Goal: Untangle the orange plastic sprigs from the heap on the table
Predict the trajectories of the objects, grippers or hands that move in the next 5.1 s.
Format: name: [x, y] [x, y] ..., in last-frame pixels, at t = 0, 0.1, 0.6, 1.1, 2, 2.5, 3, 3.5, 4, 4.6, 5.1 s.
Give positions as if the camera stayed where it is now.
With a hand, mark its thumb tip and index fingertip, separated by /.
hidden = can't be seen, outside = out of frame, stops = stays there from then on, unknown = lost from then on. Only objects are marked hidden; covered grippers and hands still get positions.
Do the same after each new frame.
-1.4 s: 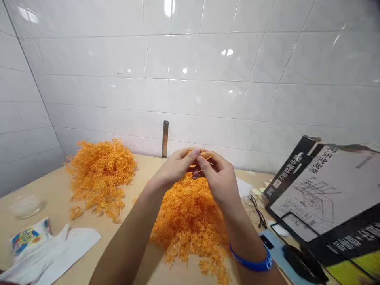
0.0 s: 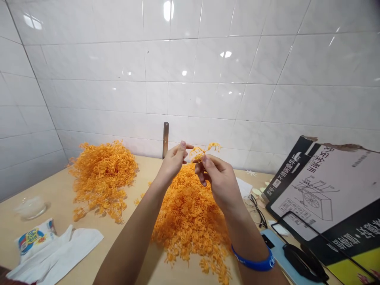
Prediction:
small orange plastic sprig: [204, 151] [201, 148] [189, 153] [191, 150] [203, 162] [192, 181] hidden hidden hidden hidden hidden
tangled orange plastic sprig: hidden hidden hidden hidden hidden hidden hidden hidden [118, 165] [129, 184] [141, 203]
left hand: [186, 141]/[193, 148] [184, 139]/[197, 146] [176, 134]/[185, 144] [174, 134]/[194, 139] [205, 157]/[212, 147] [167, 138]/[176, 147] [155, 171]/[155, 160] outside/[58, 275] [112, 183]/[92, 161] [130, 167]/[129, 170] [141, 220]/[142, 223]
right hand: [202, 155]/[197, 169] [203, 155]/[198, 167] [192, 166]/[202, 183] [197, 158]/[203, 177] [194, 163]/[192, 168] [188, 176]/[197, 192] [193, 185]/[179, 176] [96, 180]/[103, 176] [121, 147]/[125, 154] [135, 166]/[136, 142] [174, 207]/[177, 222]

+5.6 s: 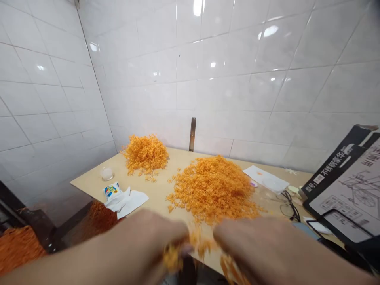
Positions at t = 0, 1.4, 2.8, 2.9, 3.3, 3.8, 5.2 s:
tangled orange plastic sprig: [199, 247] [206, 205] hidden hidden hidden hidden hidden
long branching orange plastic sprig: hidden hidden hidden hidden hidden [173, 170] [244, 152]
left hand: [186, 246]/[173, 267] [185, 192]/[171, 197] [157, 159]/[152, 148] [153, 160]/[149, 150] [150, 148]/[152, 143] [138, 163]/[145, 153] [201, 138]/[203, 133]
right hand: [226, 253]/[236, 267] [240, 197]/[258, 213] [215, 163]/[214, 169] [208, 163]/[210, 169] [176, 153]/[177, 147] [176, 164]/[187, 173] [249, 149]/[239, 152]

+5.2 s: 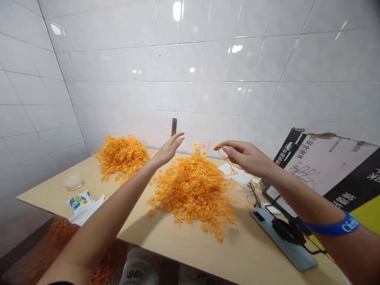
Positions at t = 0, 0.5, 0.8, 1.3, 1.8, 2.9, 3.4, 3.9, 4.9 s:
long branching orange plastic sprig: [218, 150] [212, 138] [204, 138] [186, 143] [212, 177] [213, 169] [208, 163] stops
left hand: [180, 138]/[183, 134] [210, 132]/[211, 134] [204, 128]/[202, 140] [171, 116]/[176, 131] [149, 120]/[154, 130] [187, 125]/[191, 127] [199, 131]/[207, 140] [205, 135]/[212, 136] [192, 131]/[198, 136]
right hand: [222, 148]/[214, 151] [216, 138]/[208, 137] [206, 141]/[210, 159] [193, 149]/[203, 163] [219, 149]/[232, 168] [203, 139]/[208, 152] [203, 137]/[205, 150] [206, 137]/[205, 150] unknown

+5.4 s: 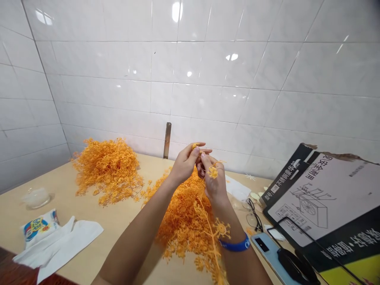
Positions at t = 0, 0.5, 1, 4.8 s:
long branching orange plastic sprig: [206, 190] [208, 205] [206, 186] hidden
left hand: [202, 146]/[206, 145] [167, 133]/[170, 146] [171, 148]/[184, 140] [180, 145]/[190, 152]
right hand: [202, 153]/[202, 168] [202, 162]/[211, 181] [203, 153]/[197, 164] unknown

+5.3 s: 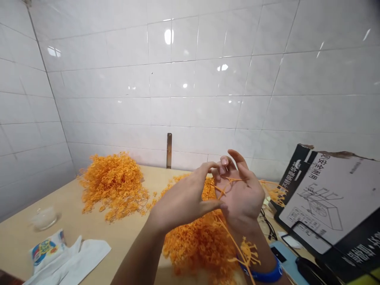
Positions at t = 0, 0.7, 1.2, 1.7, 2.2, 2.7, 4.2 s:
long branching orange plastic sprig: [229, 202] [209, 168] [214, 181] [221, 170] [210, 164] [215, 161] [214, 178]
left hand: [231, 206]/[223, 169] [200, 164]/[202, 167] [151, 149]/[161, 144] [190, 156]/[198, 155] [197, 154]/[205, 154] [202, 157]/[204, 154] [158, 146]/[159, 150]
right hand: [239, 163]/[232, 154] [206, 170]/[201, 182] [215, 163]/[195, 168] [217, 162]/[210, 171] [212, 162]/[209, 162] [212, 161]/[208, 164] [204, 179]/[208, 196]

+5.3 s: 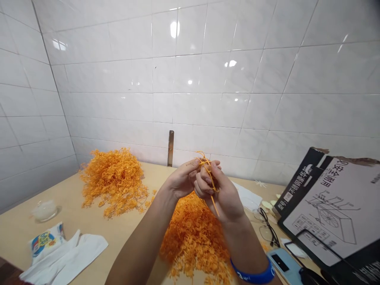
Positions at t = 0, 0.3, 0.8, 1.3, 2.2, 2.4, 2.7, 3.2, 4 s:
long branching orange plastic sprig: [208, 173] [207, 179] [284, 268] outside hidden hidden hidden outside hidden
left hand: [203, 160]/[217, 165] [203, 165]/[204, 171] [135, 188]/[141, 181] outside [184, 221]/[178, 209] [189, 215]/[183, 200] [192, 246]/[201, 230] [190, 260]/[206, 273] [174, 235]/[178, 229]
right hand: [211, 160]/[210, 183] [210, 167]/[204, 187] [255, 220]/[269, 251] outside outside unknown

